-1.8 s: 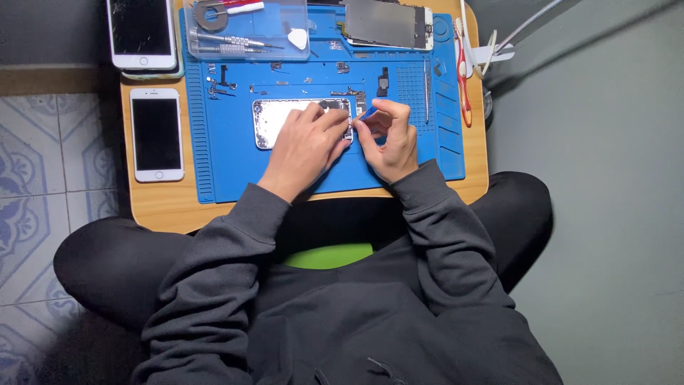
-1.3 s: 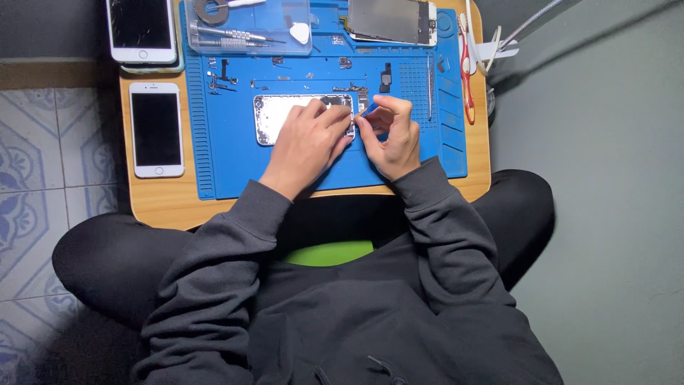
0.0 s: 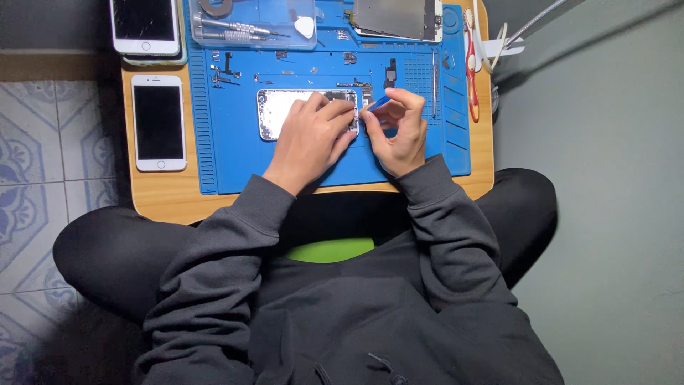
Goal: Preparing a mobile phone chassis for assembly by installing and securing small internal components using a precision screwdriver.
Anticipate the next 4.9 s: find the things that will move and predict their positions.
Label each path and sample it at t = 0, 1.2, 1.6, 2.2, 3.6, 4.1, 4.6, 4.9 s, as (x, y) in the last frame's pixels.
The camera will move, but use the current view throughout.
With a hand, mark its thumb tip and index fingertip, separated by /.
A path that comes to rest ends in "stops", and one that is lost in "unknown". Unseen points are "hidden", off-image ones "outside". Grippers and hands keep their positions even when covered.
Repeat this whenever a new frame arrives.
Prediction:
blue precision screwdriver: (375, 106) (391, 112) (395, 112) (394, 113) (374, 104) stops
left hand: (352, 128)/(353, 115) (357, 131)/(360, 127) (358, 132)/(361, 128) (357, 131)/(361, 130) (352, 133)/(349, 107) stops
right hand: (367, 112)/(389, 89) (376, 121)/(413, 95) (382, 120)/(420, 95) (380, 121)/(419, 94) (367, 111)/(387, 89) (366, 112)/(384, 90) (363, 113)/(380, 92) (362, 114)/(379, 93)

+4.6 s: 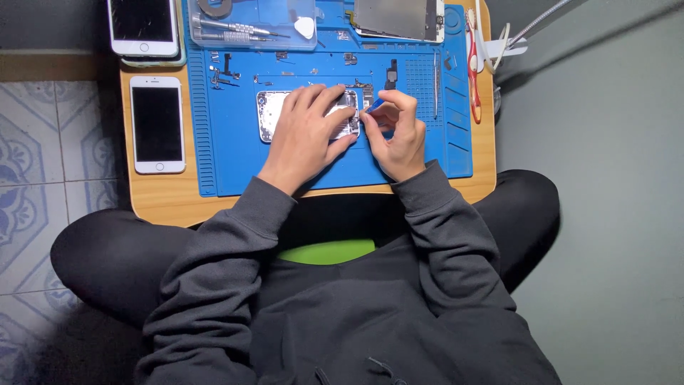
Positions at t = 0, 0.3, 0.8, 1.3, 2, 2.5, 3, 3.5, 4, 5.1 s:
blue precision screwdriver: (373, 106) (373, 107) (372, 105) hidden hidden hidden hidden hidden hidden (400, 97)
right hand: (365, 114)/(383, 93) (364, 115)/(381, 94) (371, 108)/(379, 95) (361, 104)/(368, 101) (364, 102)/(367, 97) (358, 103)/(363, 98) (358, 100)/(359, 95) (356, 103)/(359, 98) (359, 103)/(365, 99) (403, 88)/(420, 76)

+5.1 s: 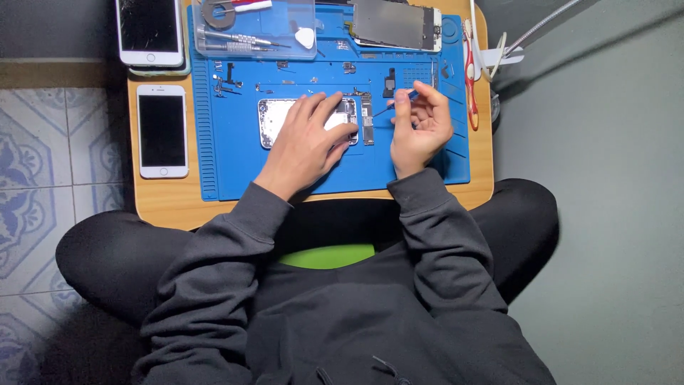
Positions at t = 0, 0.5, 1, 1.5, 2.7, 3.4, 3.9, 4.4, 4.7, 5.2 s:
blue precision screwdriver: (398, 102) (392, 107) (397, 92) (283, 40) (267, 35) stops
metal tweezers: (433, 77) (433, 77) (433, 77) (433, 77) (435, 102) (446, 109) (454, 114) (434, 140) (388, 169) (384, 172)
right hand: (401, 94)/(417, 82) (399, 98)/(411, 102) (417, 83)/(416, 92) (305, 48)/(298, 37) (438, 87)/(442, 86) (447, 97)/(436, 93) (424, 111)/(424, 107) (405, 135)/(405, 139) (365, 169)/(365, 172) (365, 170)/(366, 176)

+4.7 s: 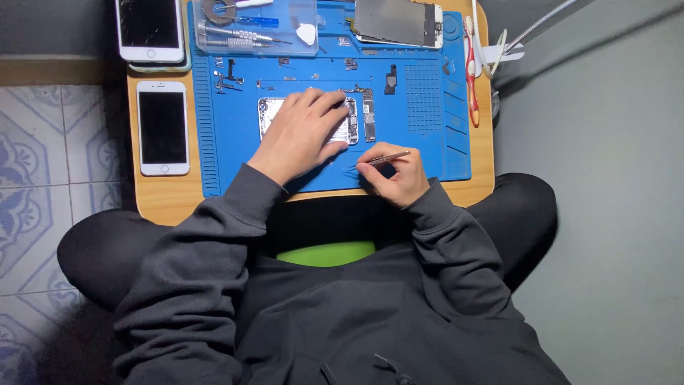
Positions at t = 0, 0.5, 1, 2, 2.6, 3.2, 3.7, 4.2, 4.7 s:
metal tweezers: (382, 159) (378, 162) (377, 162) (411, 135) (427, 139) (412, 134) (409, 137) (408, 138) (410, 132)
left hand: (345, 141)/(346, 112) (346, 143)/(346, 113) (345, 142)/(345, 112) (351, 142)/(354, 139) (354, 131)/(355, 132) (354, 126)/(354, 124) stops
right hand: (360, 161)/(360, 164) (360, 163)/(361, 169) (359, 164)/(360, 170) (383, 135)/(383, 137) (387, 133)/(390, 131) (379, 136)/(383, 134) (374, 136)/(378, 139) stops

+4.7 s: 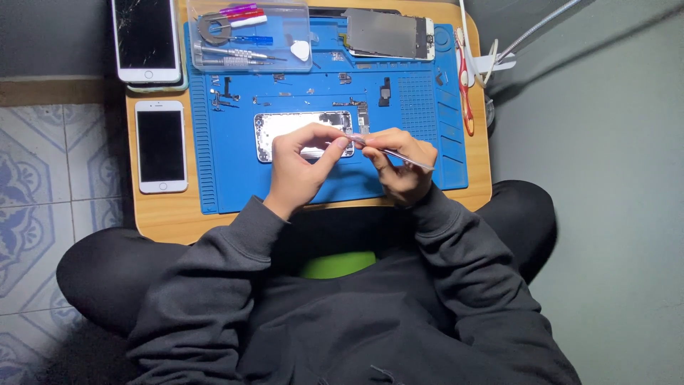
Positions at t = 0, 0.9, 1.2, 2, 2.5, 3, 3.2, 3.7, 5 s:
blue precision screwdriver: (249, 40) (249, 40) (249, 40) (249, 40) (249, 40) (249, 40) (249, 40) (249, 40) (237, 48)
metal tweezers: (393, 154) (380, 113) (379, 113) (381, 113) (380, 113) (382, 114) (401, 106) (436, 89) (418, 90)
left hand: (344, 140)/(347, 137) (356, 145)/(342, 118) (356, 145)/(342, 117) (355, 145)/(343, 116) (355, 146)/(344, 116) (355, 146)/(343, 117) (356, 147)/(343, 118) (357, 148)/(341, 115) (355, 158)/(338, 143)
right hand: (363, 146)/(367, 148) (362, 107)/(359, 110) (360, 108)/(358, 111) (361, 108)/(360, 110) (361, 108)/(360, 111) (363, 106)/(362, 109) (387, 93)/(384, 93) (437, 90)/(442, 72) (278, 46)/(274, 42)

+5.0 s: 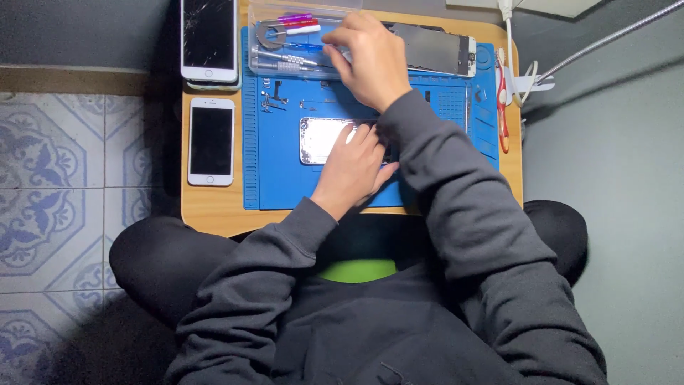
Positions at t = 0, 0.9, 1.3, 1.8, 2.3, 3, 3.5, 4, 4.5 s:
blue precision screwdriver: (303, 47) (450, 76) (464, 113) (458, 105) (422, 95) (411, 97) (410, 97) (414, 97) (444, 111)
left hand: (395, 161)/(380, 145) (403, 161)/(385, 122) (403, 157)/(390, 122) (404, 154)/(389, 123) (404, 151)/(387, 114) (402, 149)/(387, 112) (403, 149)/(387, 112) (403, 151)/(388, 112) (402, 139)/(402, 127)
right hand: (332, 46)/(329, 42) (453, 86)/(464, 72) (454, 110)/(472, 97) (448, 110)/(466, 90) (408, 105)/(437, 78) (398, 107)/(422, 83) (398, 106)/(421, 83) (401, 106)/(427, 82) (426, 120)/(472, 93)

